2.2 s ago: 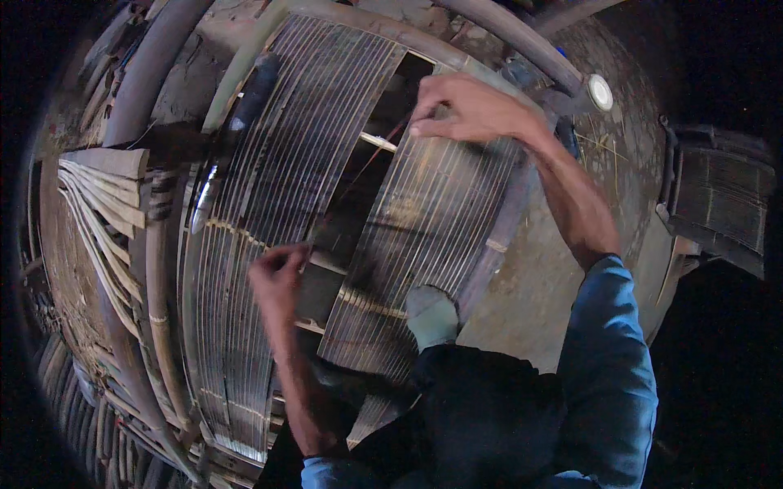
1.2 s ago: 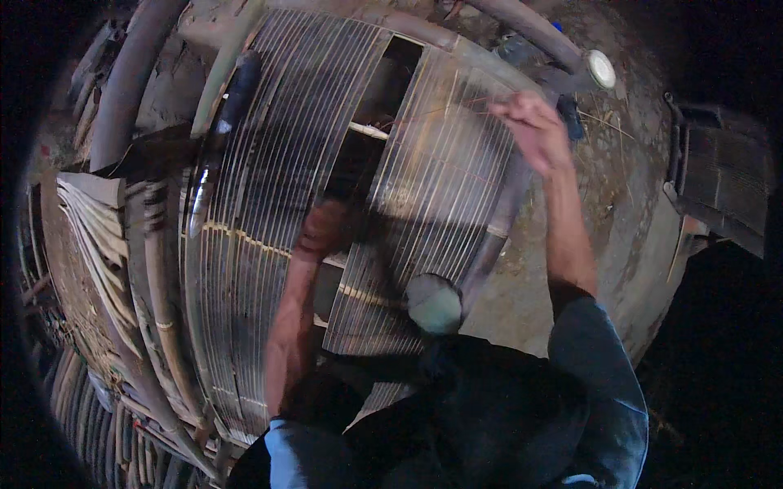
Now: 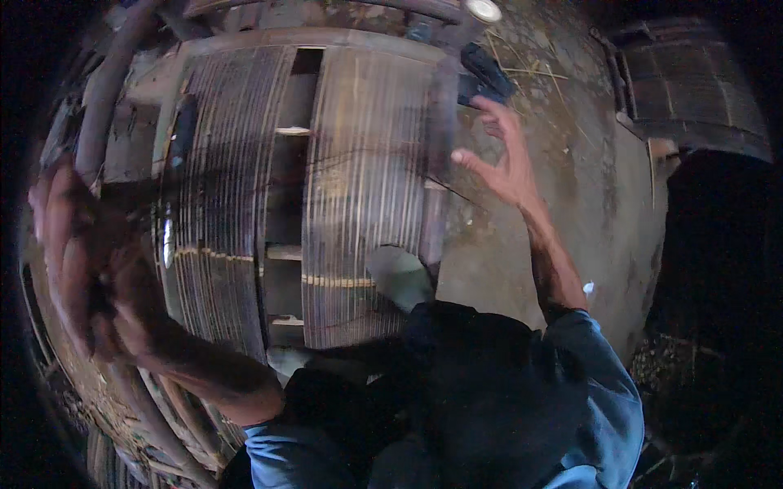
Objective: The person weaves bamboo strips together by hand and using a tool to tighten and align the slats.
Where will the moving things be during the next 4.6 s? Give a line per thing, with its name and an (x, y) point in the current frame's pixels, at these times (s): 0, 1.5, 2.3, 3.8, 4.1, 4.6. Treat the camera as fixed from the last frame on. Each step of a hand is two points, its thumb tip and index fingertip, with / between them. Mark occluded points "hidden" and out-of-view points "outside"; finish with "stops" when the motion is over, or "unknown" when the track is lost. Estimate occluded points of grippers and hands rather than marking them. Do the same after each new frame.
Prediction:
thin red string: (367, 152) (462, 158) (346, 142) (332, 131) (332, 140) (322, 132)
left hand: (49, 209)/(46, 236) (79, 191)/(110, 145) (298, 159)/(300, 153) (324, 160)/(322, 144) (324, 159)/(324, 143) (288, 190)/(280, 184)
right hand: (449, 162)/(467, 112) (627, 205)/(624, 202) (384, 142)/(390, 123) (349, 68)/(340, 87) (341, 129)/(341, 143) (336, 123)/(344, 118)

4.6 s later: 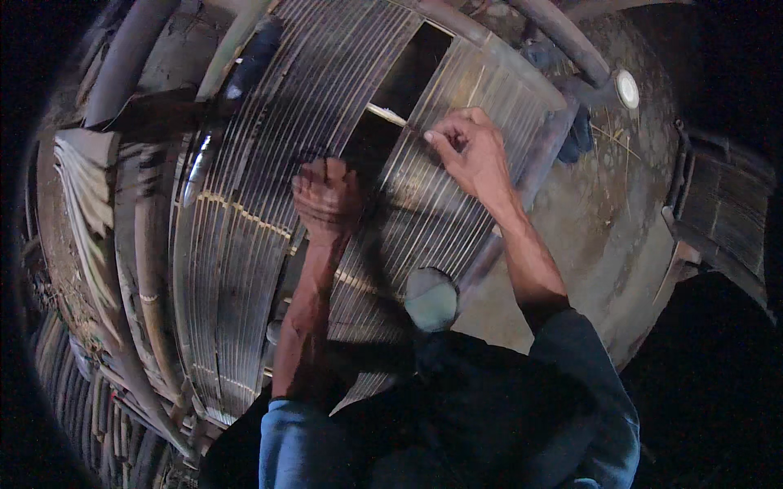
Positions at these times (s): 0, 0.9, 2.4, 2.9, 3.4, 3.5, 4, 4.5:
long thin bamboo slat: hidden (296, 234) (313, 329) (308, 322) (321, 295) (323, 293) (306, 331) (310, 339)
left hand: (347, 173)/(341, 164) (301, 272)/(285, 250) (331, 280)/(328, 285) (324, 301)/(316, 293) (321, 312)/(315, 315) (323, 310)/(315, 313) (320, 312)/(310, 312) (323, 313)/(319, 317)
right hand: (434, 129)/(442, 126) (404, 96)/(423, 67) (353, 208)/(363, 186) (352, 152)/(359, 133) (374, 125)/(396, 97) (377, 124)/(395, 93) (377, 123)/(376, 98) (351, 219)/(365, 196)

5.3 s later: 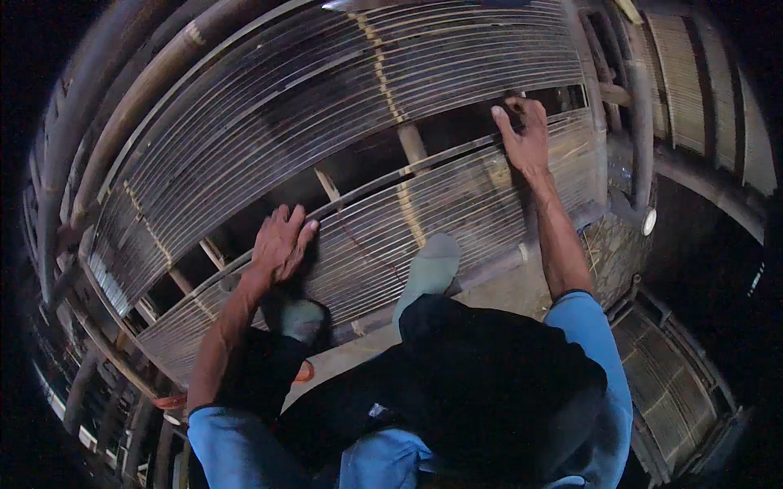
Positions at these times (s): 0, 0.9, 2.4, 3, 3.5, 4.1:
long thin bamboo slat: (336, 203) (382, 174) (176, 267) (281, 198) (213, 128) (711, 201)
large knife with dark handle: (410, 2) (410, 2) (410, 2) outside (477, 37) (584, 266)
left hand: (310, 223)/(298, 216) (260, 242)/(246, 243) (222, 317)/(219, 217) (207, 234)/(209, 214) (86, 221)/(95, 181) (721, 220)/(714, 184)
right hand: (493, 111)/(506, 102) (474, 129)/(491, 136) (386, 227)/(408, 205) (474, 25)/(480, 3) (531, 71)/(549, 47) (564, 298)/(572, 298)

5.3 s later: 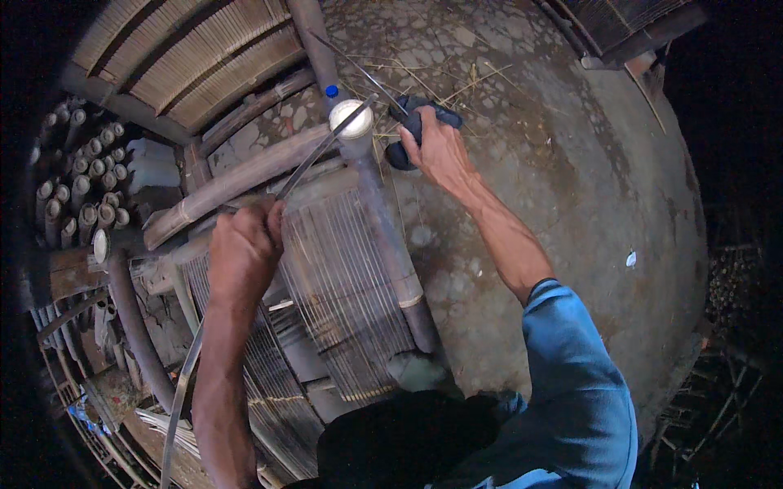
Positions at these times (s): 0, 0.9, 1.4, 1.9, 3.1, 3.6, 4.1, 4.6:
long thin bamboo slat: (232, 251) (232, 247) (225, 242) (226, 238) outside outside outside outside
large knife with dark handle: (379, 88) (412, 115) (391, 106) (395, 104) (237, 321) (232, 323) stops
left hand: (277, 210)/(264, 207) (271, 207)/(254, 204) (269, 204)/(250, 203) (269, 199)/(253, 199) outside outside outside outside
right hand: (404, 130)/(421, 114) (425, 148)/(443, 135) (399, 133)/(417, 118) (397, 129)/(418, 108) (257, 297)/(234, 291) (199, 443)/(169, 432) (308, 475)/(304, 484) outside/(256, 482)

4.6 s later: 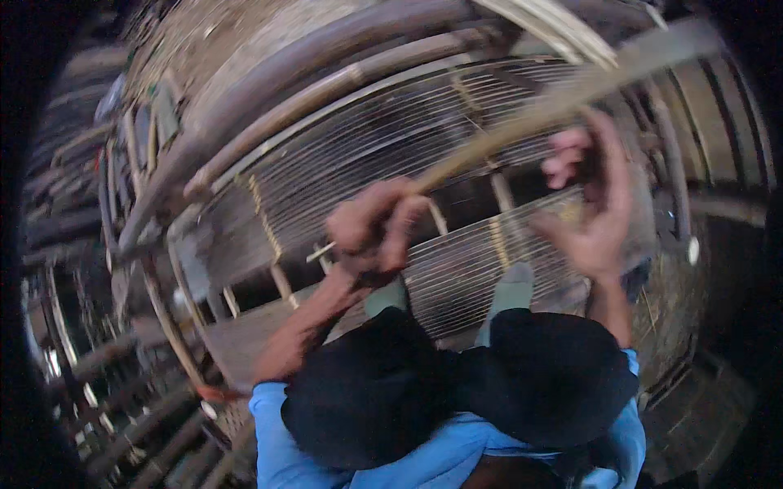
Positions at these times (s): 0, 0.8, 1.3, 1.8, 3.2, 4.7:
long thin bamboo slat: (489, 144) (432, 265) (400, 270) (423, 241) (487, 222) (465, 225)
left hand: (418, 199)/(413, 188) (266, 293)/(267, 307) (258, 292)/(257, 308) (307, 275)/(292, 264) (374, 272)/(354, 271) (353, 258)/(352, 267)
right hand: (528, 223)/(583, 115) (597, 208)/(585, 210) (557, 213)/(549, 218) (526, 213)/(533, 219) (590, 168)/(615, 163) (572, 176)/(583, 173)

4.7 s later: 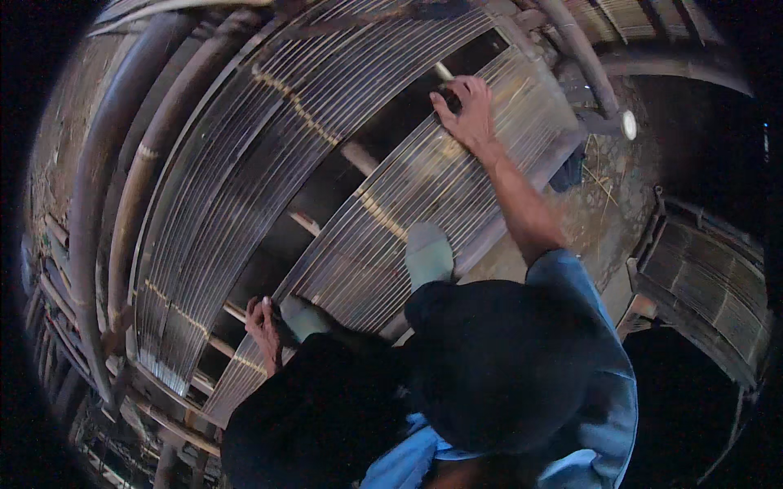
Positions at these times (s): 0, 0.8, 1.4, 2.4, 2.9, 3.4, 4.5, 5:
thin red string: hidden (469, 106) (488, 56) (518, 115) (504, 166) (468, 99) (448, 102) (466, 98)
long thin bamboo slat: (336, 216) (371, 175) (371, 175) hidden hidden hidden hidden hidden
left hand: (260, 303)/(267, 309) (235, 305)/(226, 281) (359, 120)/(362, 124) (417, 98)/(425, 90) (419, 91)/(429, 85) (415, 91)/(427, 86) (418, 101)/(421, 94) (425, 107)/(435, 95)
right hand: (430, 101)/(443, 91) (476, 125)/(478, 136) (514, 61)/(507, 55) (630, 166)/(618, 162) (692, 353)/(688, 346) (500, 118)/(512, 109) (460, 112)/(468, 106) (519, 67)/(515, 84)

